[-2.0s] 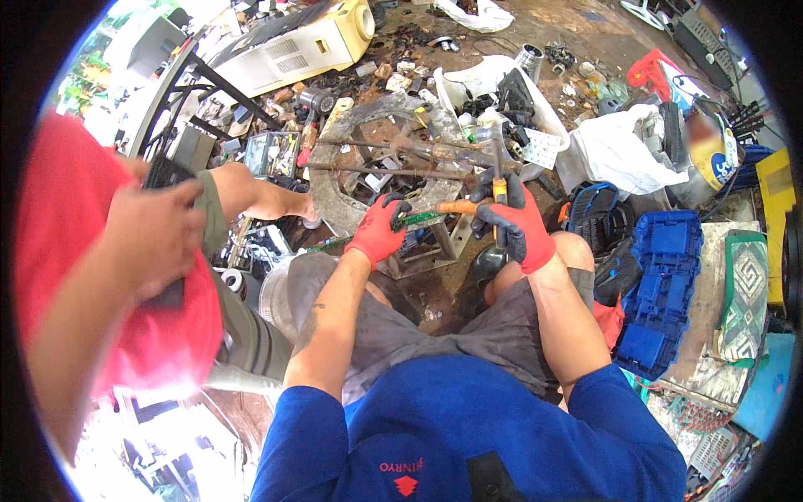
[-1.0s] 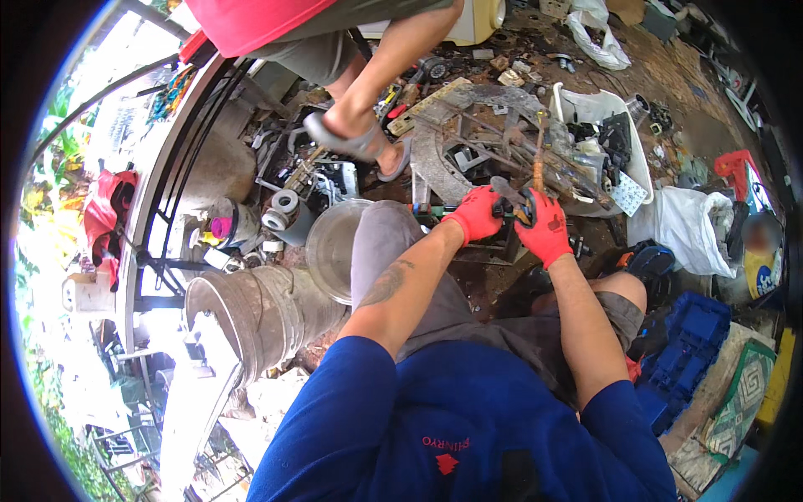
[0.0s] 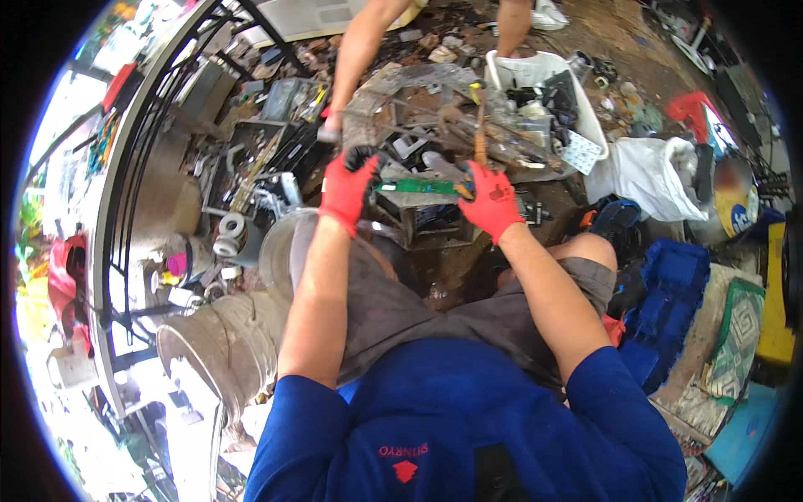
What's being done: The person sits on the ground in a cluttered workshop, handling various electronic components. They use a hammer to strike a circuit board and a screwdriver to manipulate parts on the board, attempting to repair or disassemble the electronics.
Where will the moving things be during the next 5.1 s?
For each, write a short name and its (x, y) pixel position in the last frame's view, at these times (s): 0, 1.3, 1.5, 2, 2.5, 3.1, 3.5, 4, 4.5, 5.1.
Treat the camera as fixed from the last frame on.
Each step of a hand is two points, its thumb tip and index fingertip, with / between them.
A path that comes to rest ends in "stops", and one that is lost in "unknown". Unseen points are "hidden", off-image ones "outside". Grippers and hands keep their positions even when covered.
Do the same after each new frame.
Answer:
long green circuit board: (420, 187) (432, 187) (438, 184) (433, 181) (420, 179) (434, 184) (439, 179) (445, 189) stops
yellow-handled metal pincers used as a hammer: (454, 182) (484, 184) (531, 166) (549, 164) (562, 168) (535, 176) (499, 119) (498, 119) (501, 130) (495, 129)
orange-handled screwdriver: (481, 141) (495, 142) (507, 145) (517, 149) (517, 146) (477, 181) (450, 153) (455, 155) (454, 161) (450, 164)
left hand: (379, 159)/(379, 156) (364, 192)/(370, 166) (368, 191)/(374, 167) (359, 188)/(364, 152) (342, 194)/(334, 166) (398, 200)/(396, 170) (399, 193)/(399, 163) (403, 206)/(409, 176) (407, 207)/(421, 179) (413, 211)/(427, 184)
right hand: (464, 198)/(472, 162) (480, 201)/(492, 161) (513, 191)/(536, 155) (528, 183)/(547, 151) (536, 189)/(551, 151) (517, 209)/(516, 163) (485, 144)/(479, 116) (487, 141)/(477, 119) (492, 158)/(479, 128) (488, 157)/(476, 126)

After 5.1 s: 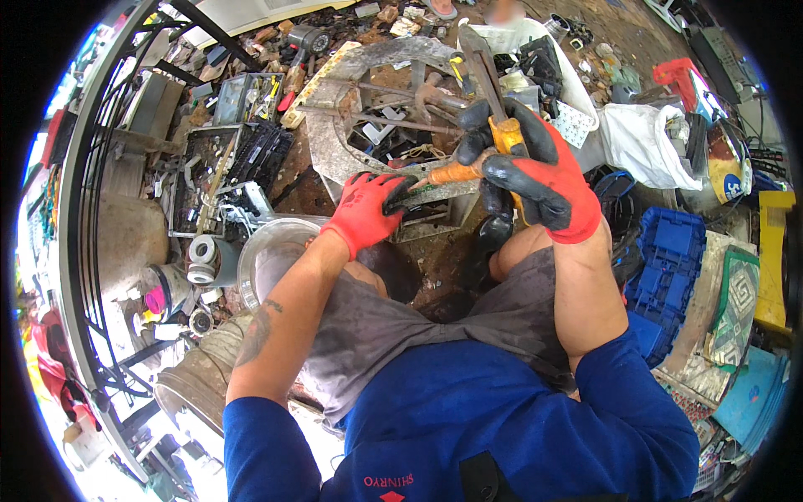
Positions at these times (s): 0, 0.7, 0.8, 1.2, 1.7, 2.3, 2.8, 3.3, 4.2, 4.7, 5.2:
long green circuit board: (424, 187) (433, 182) (433, 182) (434, 183) (438, 190) (447, 182) (472, 177) (473, 172) (469, 175) (464, 185) (478, 184)
yellow-handled metal pincers used as a hammer: (502, 125) (514, 121) (518, 121) (493, 123) (451, 103) (484, 109) (524, 120) (523, 119) (569, 119) (496, 197) (518, 209)
orange-handled screwdriver: (447, 174) (458, 168) (459, 167) (444, 170) (426, 164) (432, 156) (446, 127) (444, 126) (441, 154) (454, 212) (470, 219)
left hand: (394, 213)/(405, 179) (395, 207)/(404, 177) (396, 206)/(405, 178) (396, 207)/(406, 180) (406, 203)/(402, 175) (410, 194)/(408, 178) (418, 184)/(414, 168) (415, 183)/(408, 163) (409, 190)/(407, 172) (404, 204)/(415, 176) (400, 203)/(411, 179)
right hand: (498, 166)/(473, 120) (503, 160)/(482, 121) (505, 159)/(486, 120) (483, 158)/(465, 123) (446, 132)/(436, 116) (481, 150)/(477, 95) (521, 157)/(523, 106) (547, 161)/(565, 78) (517, 167)/(553, 93) (486, 237)/(483, 177) (502, 244)/(500, 198)

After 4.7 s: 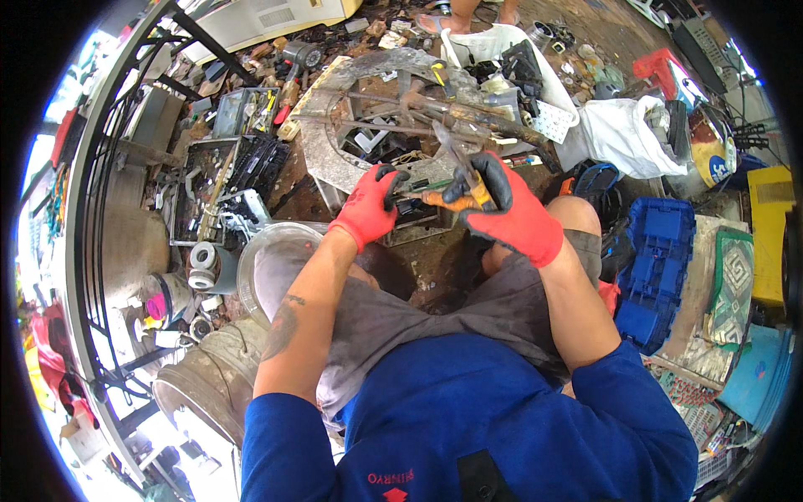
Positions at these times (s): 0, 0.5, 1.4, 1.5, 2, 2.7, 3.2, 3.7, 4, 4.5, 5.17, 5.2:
long green circuit board: (449, 181) (463, 179) (462, 182) (445, 186) (453, 183) (458, 183) (436, 211) (437, 198) (435, 202) (413, 179) (422, 174) (424, 174)
yellow-handled metal pincers used as a hammer: (474, 183) (497, 195) (501, 132) (482, 142) (492, 147) (494, 148) (457, 196) (452, 185) (449, 190) (460, 173) (470, 164) (471, 163)
orange-handled screwdriver: (437, 200) (486, 205) (474, 149) (451, 152) (474, 153) (482, 147) (495, 147) stops
left hand: (394, 201)/(403, 174) (390, 200)/(399, 177) (403, 203)/(411, 178) (396, 205)/(403, 180) (402, 207)/(407, 180) (401, 207)/(403, 181) (401, 216)/(403, 185) (394, 191)/(389, 173) (399, 192)/(388, 173) (244, 144)/(257, 148) (325, 204)/(315, 152) (340, 203)/(336, 153)
right hand: (467, 220)/(462, 166) (485, 228)/(480, 186) (494, 158)/(499, 115) (489, 166)/(490, 123) (499, 167)/(498, 131) (499, 163)/(503, 127) (465, 209)/(461, 176) (456, 195)/(454, 158) (453, 197)/(451, 166) (458, 185)/(461, 148) (467, 177)/(465, 143) (470, 176)/(466, 144)

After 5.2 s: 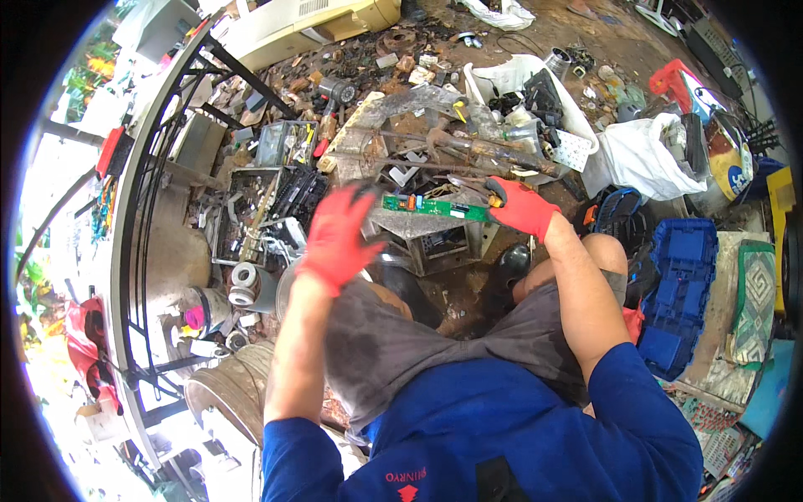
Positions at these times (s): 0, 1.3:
yellow-handled metal pincers used as a hammer: (489, 197) (509, 195)
left hand: (369, 237)/(364, 192) (417, 232)/(414, 208)
right hand: (488, 210)/(485, 179) (514, 207)/(511, 170)

